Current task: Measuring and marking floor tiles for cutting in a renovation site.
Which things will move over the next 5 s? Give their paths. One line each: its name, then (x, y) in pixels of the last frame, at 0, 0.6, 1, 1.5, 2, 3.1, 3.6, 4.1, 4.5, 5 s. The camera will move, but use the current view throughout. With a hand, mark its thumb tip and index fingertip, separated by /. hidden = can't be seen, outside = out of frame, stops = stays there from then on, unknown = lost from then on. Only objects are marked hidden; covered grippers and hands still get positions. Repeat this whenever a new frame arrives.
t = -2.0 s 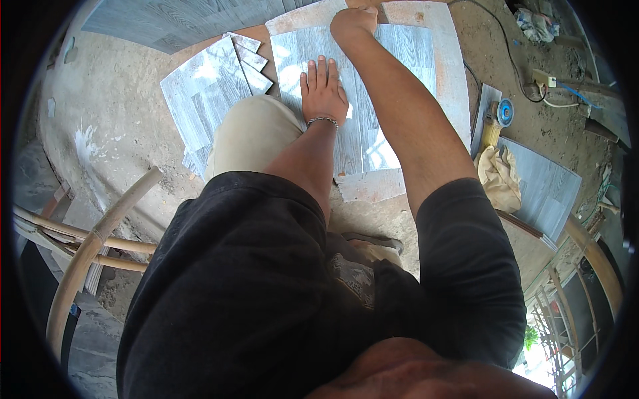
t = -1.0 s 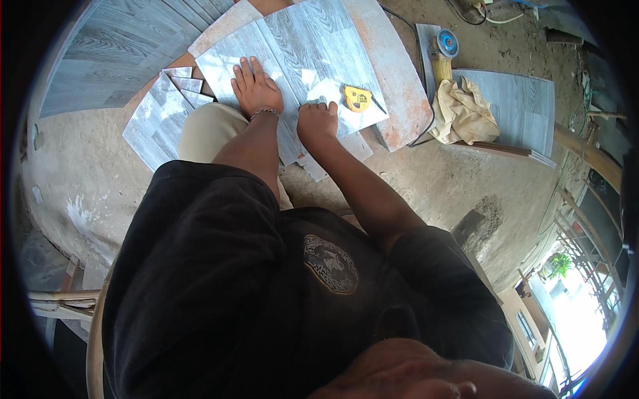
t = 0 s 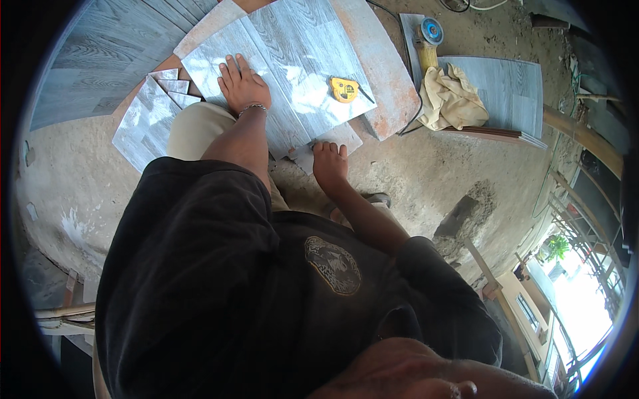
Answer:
small dark marking tool: (313, 147) (269, 22) (243, 15) (268, 58) (294, 105) (314, 138) (318, 145) (338, 133) stops
right hand: (320, 153)/(320, 149) (276, 29)/(281, 28) (250, 21)/(254, 22) (267, 64)/(274, 66) (302, 116)/(302, 116) (318, 146)/(318, 144) (322, 154)/(321, 151) (347, 147)/(355, 136) (370, 153)/(372, 137) (410, 242)/(408, 217)

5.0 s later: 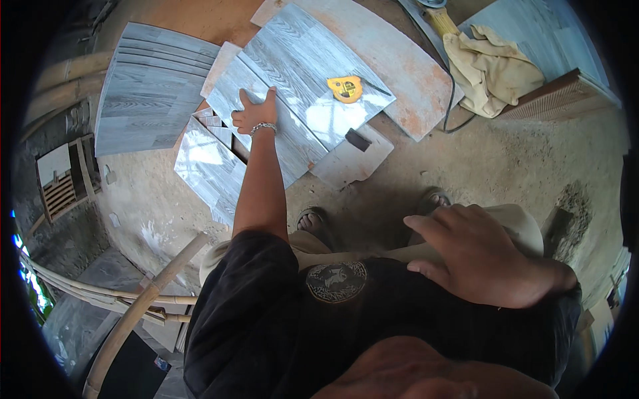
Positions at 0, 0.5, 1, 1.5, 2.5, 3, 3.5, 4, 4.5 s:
narrow grey tile strip: (267, 120) (246, 131) (200, 178) (221, 187) (221, 188) (230, 176) (205, 200) (213, 224) (203, 231)
left hand: (274, 90)/(240, 91) (240, 101)/(206, 103) (200, 158)/(183, 149) (225, 169)/(203, 167) (221, 170)/(206, 168) (238, 166)/(213, 159) (213, 188)/(195, 189) (214, 215)/(210, 221) (232, 157)/(233, 163)
right hand: (421, 273)/(423, 234) (450, 285)/(452, 241) (451, 253)/(455, 216) (434, 236)/(441, 203) (418, 251)/(423, 217) (416, 258)/(426, 229) (444, 249)/(434, 216) (409, 231)/(404, 201) (402, 116)/(402, 80)

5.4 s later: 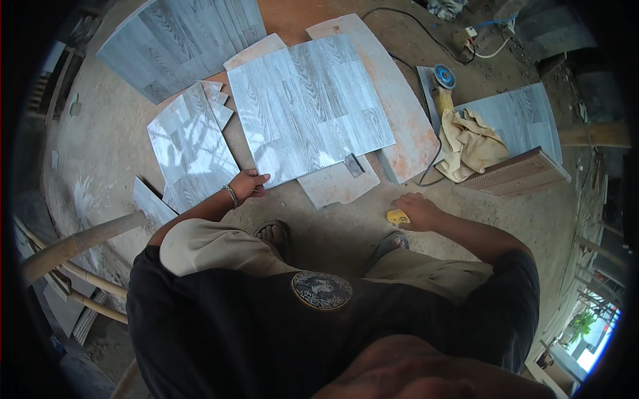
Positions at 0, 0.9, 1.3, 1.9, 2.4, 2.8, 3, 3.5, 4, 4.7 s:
large grey wood-grain tile: (310, 107) (306, 102) (330, 95) (327, 97) (332, 100) (335, 100) stops
small dark marking tool: (353, 166) (370, 143) (400, 116) (400, 122) (394, 132) (400, 150) stops
left hand: (268, 174)/(263, 181) (253, 155)/(253, 171) (289, 156)/(288, 168) (302, 172)/(302, 178) (308, 178)/(303, 181) (271, 141)/(256, 143) (258, 136)/(249, 129) (280, 103)/(254, 100) (286, 109)/(259, 104) (288, 111)/(262, 104)
right hand: (401, 226)/(396, 206) (372, 139)/(366, 145) (398, 113)/(393, 118) (400, 126)/(401, 135) (394, 134)/(395, 143) (402, 146)/(413, 147) (409, 137)/(416, 139) (402, 146)/(409, 148) (401, 149)/(411, 152) (402, 151)/(411, 153)

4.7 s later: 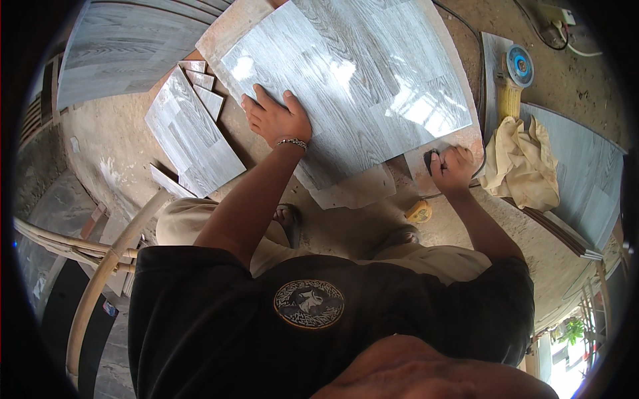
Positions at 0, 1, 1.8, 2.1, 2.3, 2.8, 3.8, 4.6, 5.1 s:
beige cloth rag: (520, 164) (520, 164) (576, 233) (571, 292) (561, 330) (336, 134) (374, 178) (506, 291) (560, 354)
left hand: (288, 94)/(254, 88) (278, 80)/(246, 78) (351, 145)/(341, 116) (397, 224)/(406, 208) (445, 279)/(461, 224) (342, 124)/(326, 81) (357, 184)/(360, 153) (509, 289)/(558, 245) (356, 162)/(350, 121)
right hand: (436, 155)/(445, 162) (496, 141)/(516, 129) (592, 243)/(609, 241) unknown

